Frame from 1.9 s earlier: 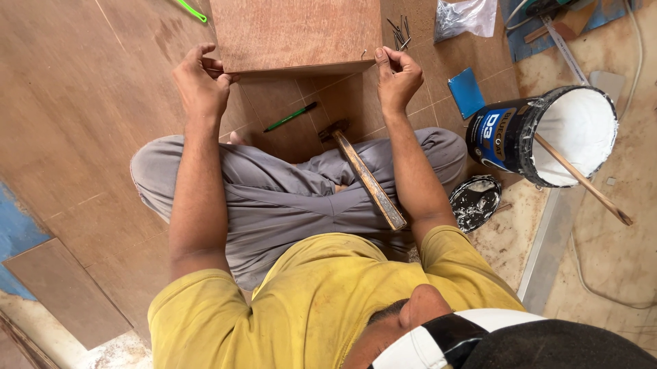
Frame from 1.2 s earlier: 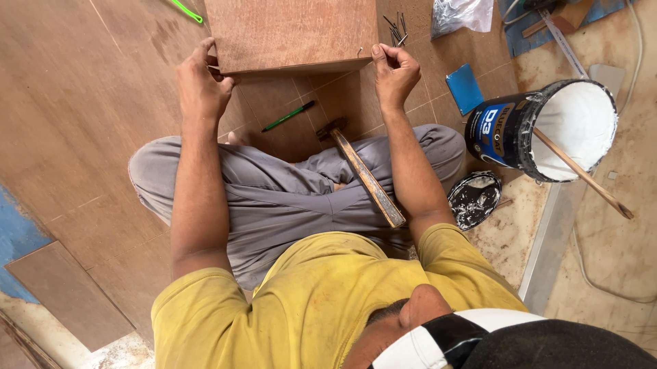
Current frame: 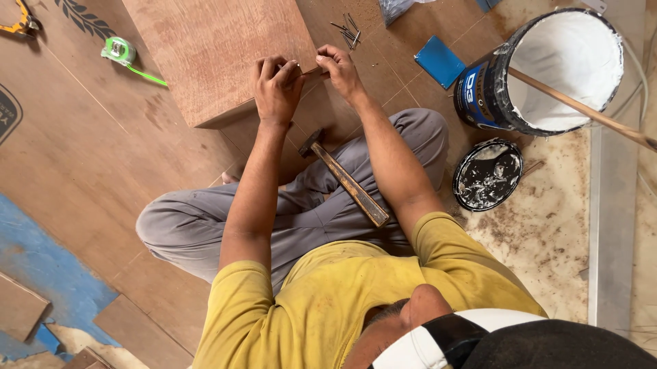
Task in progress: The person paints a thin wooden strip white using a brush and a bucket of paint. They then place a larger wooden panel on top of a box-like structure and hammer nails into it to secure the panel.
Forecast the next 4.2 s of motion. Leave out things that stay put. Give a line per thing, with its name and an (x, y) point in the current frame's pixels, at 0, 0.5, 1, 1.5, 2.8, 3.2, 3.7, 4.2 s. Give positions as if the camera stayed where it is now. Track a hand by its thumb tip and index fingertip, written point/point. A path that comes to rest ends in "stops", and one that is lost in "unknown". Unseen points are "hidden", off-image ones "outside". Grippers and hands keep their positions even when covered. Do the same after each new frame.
large plywood panel: (224, 49) (222, 47) (230, 41) (228, 60) (228, 72) (229, 71) (226, 68) (226, 60)
left hand: (303, 79)/(294, 63) (301, 80)/(293, 63) (200, 106)/(178, 94) (196, 121)/(188, 123) (187, 121)/(182, 124) (188, 121)/(182, 124) stops

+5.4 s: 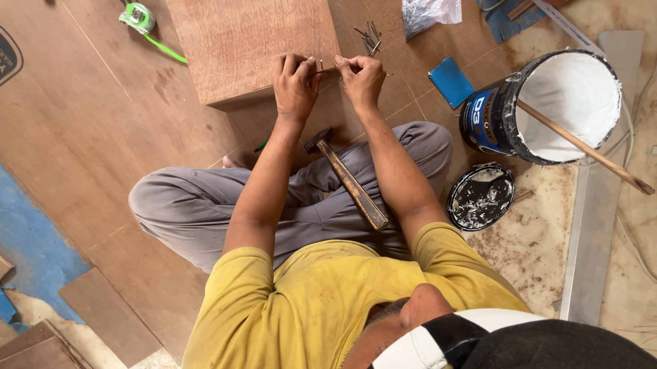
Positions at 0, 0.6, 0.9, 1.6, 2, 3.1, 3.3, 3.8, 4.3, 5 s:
left hand: (320, 74)/(311, 58) (319, 76)/(313, 59) (322, 75)/(313, 60) (321, 78)/(314, 63) (314, 84)/(310, 70) (214, 101)/(204, 77) (214, 103)/(204, 79) (213, 103)/(203, 81) (214, 102)/(201, 79) (326, 69)/(311, 59)
right hand: (336, 56)/(342, 65) (337, 56)/(343, 33) (339, 58)/(337, 28) (339, 57)/(336, 45) (342, 56)/(350, 67) (344, 52)/(348, 62) (344, 52)/(347, 60) (343, 53)/(346, 63) stops

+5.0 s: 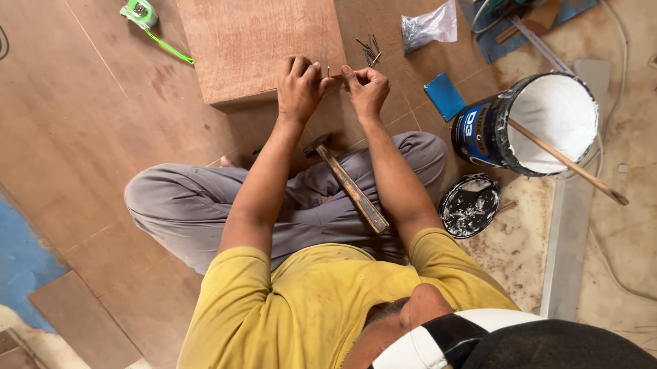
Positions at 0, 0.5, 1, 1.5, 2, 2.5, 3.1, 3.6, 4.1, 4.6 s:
wooden-handled hammer: (346, 182) (346, 182) (346, 182) (336, 184) (374, 163) (388, 117) (467, 115) (356, 182) (346, 191) (346, 191)
large plywood panel: (262, 45) (255, 43) (266, 18) (254, 44) (265, 63) (265, 63) (263, 64) (254, 55) (259, 44) (257, 10)
left hand: (331, 80)/(317, 70) (324, 82)/(312, 72) (329, 85)/(319, 70) (316, 82)/(309, 74) (299, 63)/(300, 57) (292, 66)/(297, 54) (295, 72)/(298, 60) (328, 90)/(311, 70) (297, 95)/(303, 82) (192, 84)/(202, 101)
right hand: (344, 65)/(350, 79) (351, 65)/(346, 75) (376, 69)/(344, 75) (322, 210)/(344, 191) (377, 210)/(376, 193) (391, 176)/(396, 178) (431, 167)/(433, 166) (359, 205)/(358, 210) (354, 110)/(356, 91) (353, 116)/(353, 122)

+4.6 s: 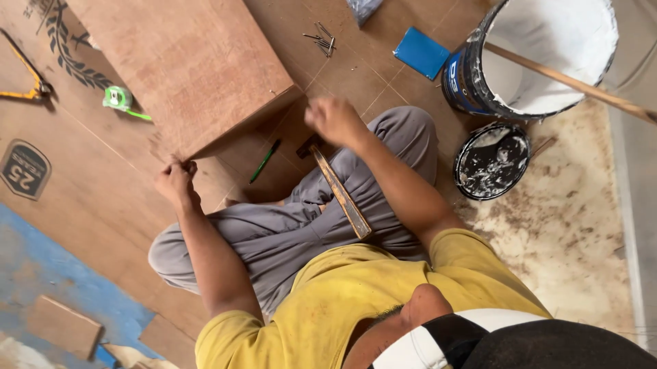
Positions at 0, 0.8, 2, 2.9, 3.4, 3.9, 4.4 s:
wooden-handled hammer: (335, 184) (339, 131) (347, 136) (351, 132) (348, 132) stops
large plywood panel: (185, 62) (183, 69) (188, 64) (184, 58) (194, 64) (195, 84) (196, 104)
left hand: (170, 153)/(186, 162) (178, 153)/(181, 159) (181, 151)/(184, 159) (180, 157)/(189, 162) (298, 98)/(298, 64) (287, 105)/(278, 71) (262, 102)/(257, 78)
right hand: (309, 113)/(315, 116) (333, 115)/(334, 97) (333, 124)/(331, 101) (336, 121)/(334, 98) (334, 121)/(333, 101) (332, 114)/(332, 104) (333, 117)/(332, 110)

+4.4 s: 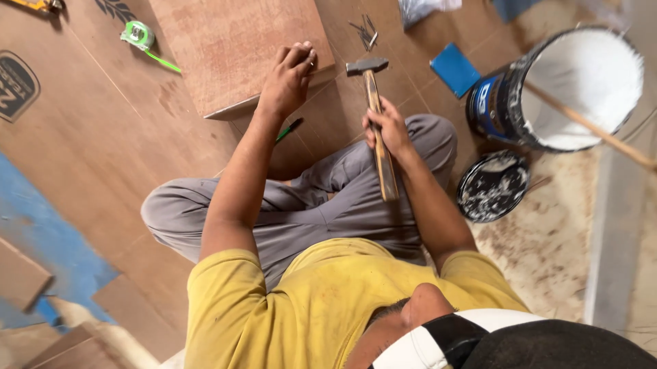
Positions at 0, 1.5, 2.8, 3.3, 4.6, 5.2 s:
wooden-handled hammer: (378, 127) (375, 136) (374, 94) (359, 98) (400, 69) (424, 78)
large plywood panel: (244, 47) (242, 57) (251, 54) (245, 53) (249, 59) (245, 61)
left hand: (306, 72)/(312, 47) (229, 117)/(211, 73) (217, 107)/(214, 93) (218, 104)/(213, 94) (212, 98)/(211, 95) (213, 106)/(208, 95)
right hand: (369, 111)/(369, 105) (365, 145)/(376, 132) (379, 109)/(384, 96) (366, 107)/(369, 97) (399, 112)/(399, 91) (428, 90)/(428, 86)

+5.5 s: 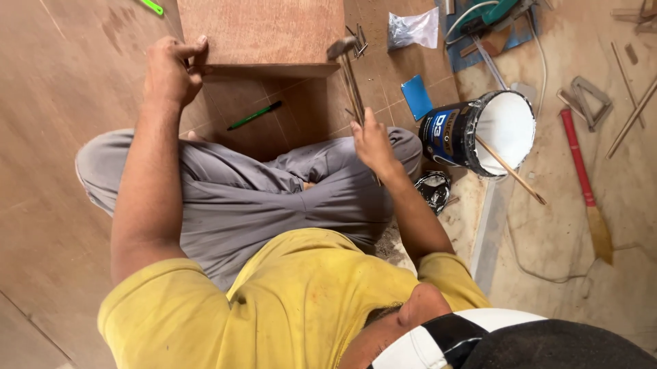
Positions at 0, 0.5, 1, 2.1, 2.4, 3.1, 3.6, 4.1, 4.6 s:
wooden-handled hammer: (357, 109) (355, 113) (330, 156) stops
large plywood panel: (262, 32) (262, 37) (260, 33) (264, 30) (269, 31) (265, 32) (264, 32) (257, 5) outside
left hand: (205, 56)/(204, 46) (203, 48)/(201, 47) (203, 54)/(202, 48) (212, 61)/(207, 47) (202, 64)/(213, 47) (205, 58)/(208, 51) (204, 69)/(207, 53) (187, 55)/(180, 43) (183, 47)/(171, 48)
right hand: (355, 124)/(362, 117) (348, 129)/(360, 125) (332, 116)/(345, 90) (333, 71)/(336, 56) (334, 66)/(340, 54) (335, 70)/(342, 64) (329, 72)/(336, 68) (338, 82)/(337, 70) (339, 101)/(337, 83)

